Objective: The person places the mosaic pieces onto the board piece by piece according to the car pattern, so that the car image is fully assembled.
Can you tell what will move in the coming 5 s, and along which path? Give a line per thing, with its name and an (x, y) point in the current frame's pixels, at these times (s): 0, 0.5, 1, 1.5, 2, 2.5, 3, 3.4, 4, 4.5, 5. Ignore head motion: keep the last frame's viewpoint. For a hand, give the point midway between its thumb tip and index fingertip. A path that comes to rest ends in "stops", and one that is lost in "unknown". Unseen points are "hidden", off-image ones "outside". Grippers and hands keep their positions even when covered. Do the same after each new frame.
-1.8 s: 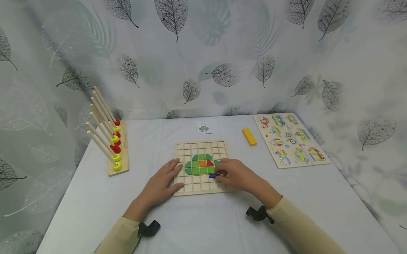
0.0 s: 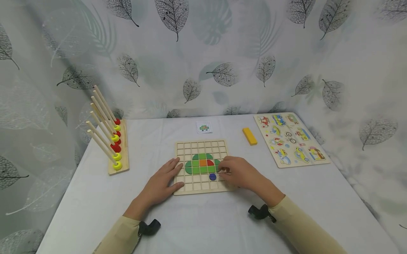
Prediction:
blue semicircle mosaic piece: (237, 180) (237, 180) (237, 179) (239, 173) (239, 172) (236, 169) (230, 167) (225, 167) (219, 167) (211, 168) (205, 170)
right hand: (221, 175) (235, 171) (238, 180) (241, 175) (241, 173) (239, 171) (232, 170) (226, 170) (221, 170) (213, 172) (207, 174)

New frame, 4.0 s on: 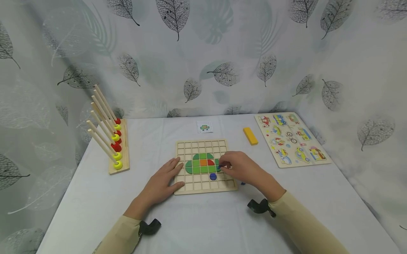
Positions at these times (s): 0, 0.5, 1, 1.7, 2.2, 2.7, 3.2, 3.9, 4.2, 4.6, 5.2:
blue semicircle mosaic piece: (220, 167) (212, 168) (205, 170) (197, 174) stops
right hand: (221, 170) (213, 171) (208, 173) (199, 176) (197, 178) (197, 178) (203, 173) (226, 167) (234, 165) (242, 168) (245, 182)

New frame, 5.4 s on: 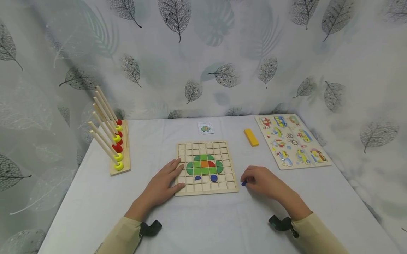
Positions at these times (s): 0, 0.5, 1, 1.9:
blue semicircle mosaic piece: (244, 183) (242, 180) (227, 170) (202, 177)
right hand: (246, 185) (244, 182) (229, 174) (203, 181)

